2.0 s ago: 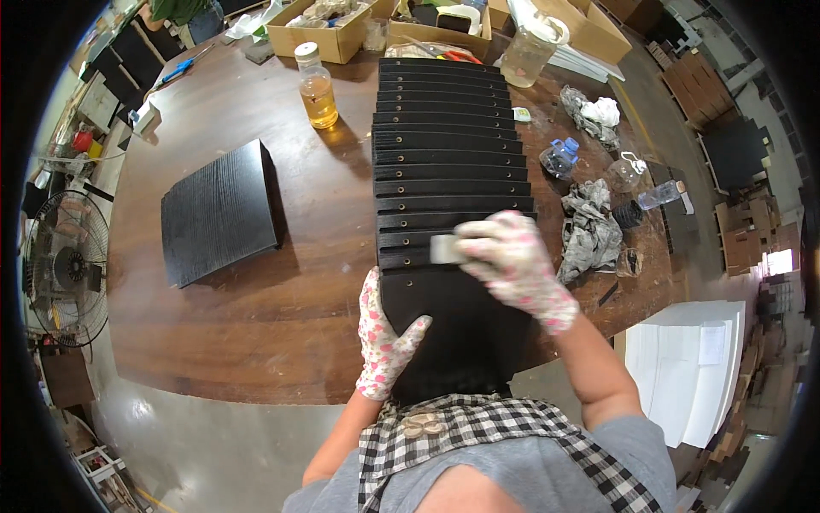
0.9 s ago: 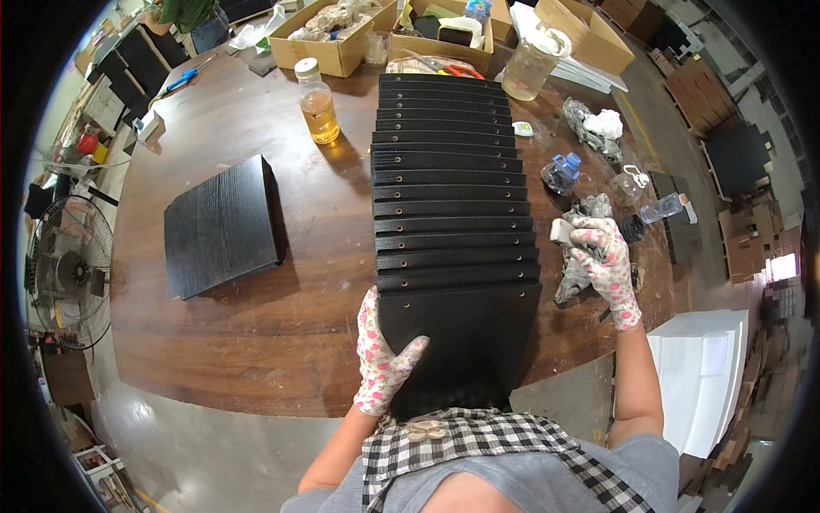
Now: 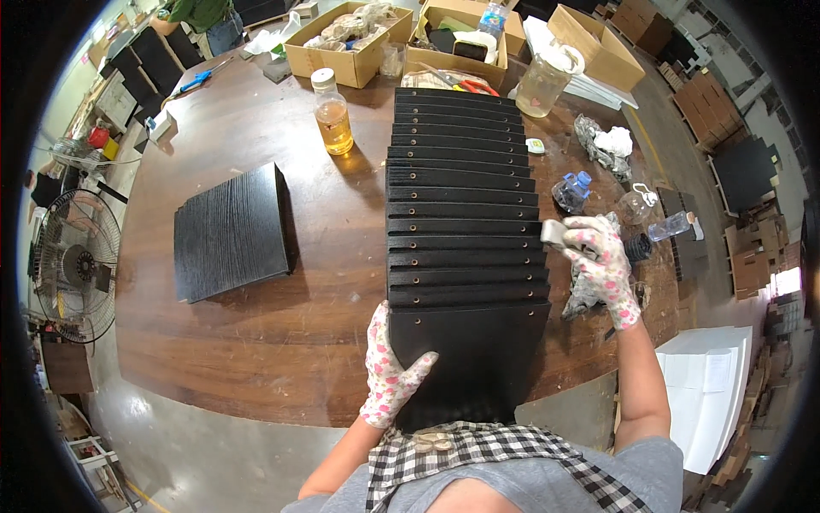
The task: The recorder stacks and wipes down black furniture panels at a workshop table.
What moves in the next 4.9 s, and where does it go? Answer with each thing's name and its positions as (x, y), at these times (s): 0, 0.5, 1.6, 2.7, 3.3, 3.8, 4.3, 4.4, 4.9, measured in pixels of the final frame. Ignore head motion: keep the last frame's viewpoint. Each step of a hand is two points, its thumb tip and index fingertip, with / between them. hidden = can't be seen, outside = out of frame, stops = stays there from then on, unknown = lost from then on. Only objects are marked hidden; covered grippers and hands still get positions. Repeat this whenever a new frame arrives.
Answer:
small pale sanding pad: (553, 233) (379, 231) (466, 216) (561, 199) (401, 182) (496, 167) (463, 166) (515, 168) (411, 186)
right hand: (565, 255)/(568, 240) (403, 250)/(399, 234) (485, 234)/(485, 221) (565, 218)/(568, 207) (419, 198)/(418, 186) (514, 186)/(513, 171) (485, 183)/(483, 167) (529, 187)/(529, 172) (436, 201)/(424, 192)

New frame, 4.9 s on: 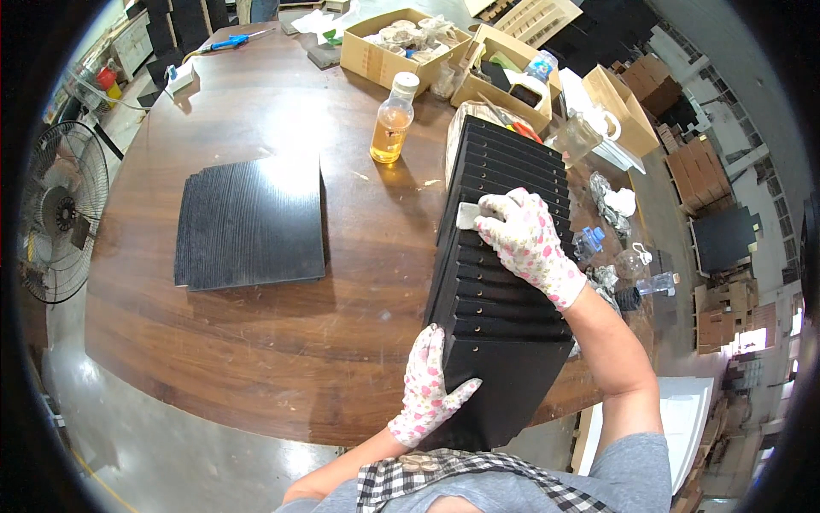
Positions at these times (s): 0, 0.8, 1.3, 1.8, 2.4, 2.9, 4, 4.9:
small pale sanding pad: (469, 217) (517, 223) (534, 213) (530, 210) (452, 182) (588, 226) (495, 170) (493, 156)
left hand: (476, 380)/(438, 331) (460, 383)/(426, 330) (461, 385)/(422, 334) (457, 385)/(415, 334) (468, 387)/(427, 335) stops
right hand: (489, 236)/(482, 226) (527, 242)/(530, 235) (539, 233)/(544, 222) (534, 233)/(539, 223) (462, 199)/(465, 188) (591, 245)/(597, 237) (500, 184)/(508, 182) (498, 172)/(503, 164)

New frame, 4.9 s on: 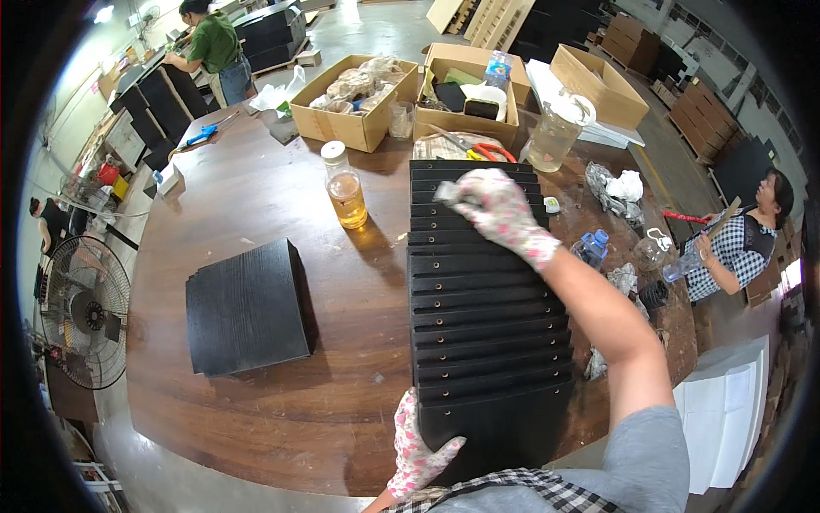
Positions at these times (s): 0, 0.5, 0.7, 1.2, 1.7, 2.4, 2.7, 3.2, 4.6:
small pale sanding pad: (446, 194) (547, 191) (524, 180) (425, 176) (446, 166) (515, 160) (368, 158) (549, 159) (566, 207)
right hand: (455, 209)/(459, 199) (546, 203)/(554, 200) (527, 193)/(530, 188) (422, 191)/(422, 184) (446, 175)/(451, 178) (515, 159)/(521, 161) (367, 164)/(374, 160) (546, 165)/(552, 163) (565, 213)/(566, 211)

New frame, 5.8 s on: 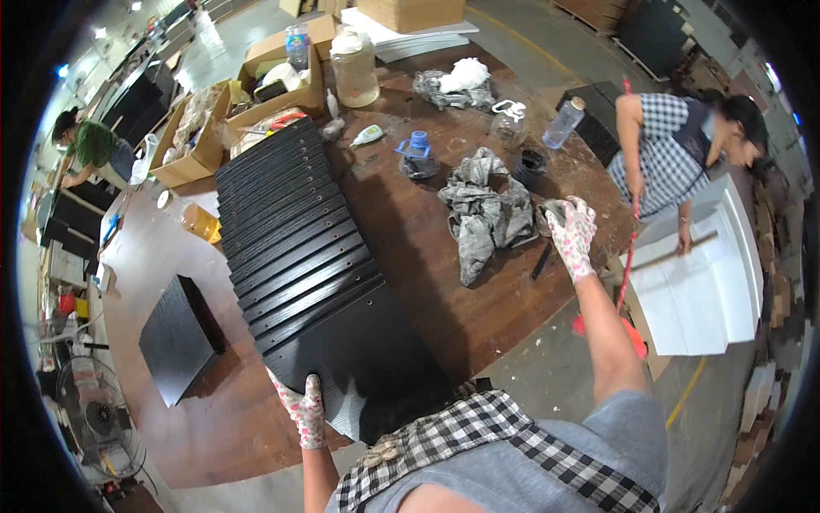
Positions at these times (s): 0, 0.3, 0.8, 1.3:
crumpled grey rag: (488, 212) (494, 205) (365, 287) (357, 265)
left hand: (313, 377)/(268, 360) (329, 371)/(278, 352) (342, 368)/(287, 341) (349, 368)/(291, 340)
right hand: (547, 217)/(559, 206) (489, 232)/(489, 200) (402, 283)/(373, 246) (372, 271)/(362, 245)

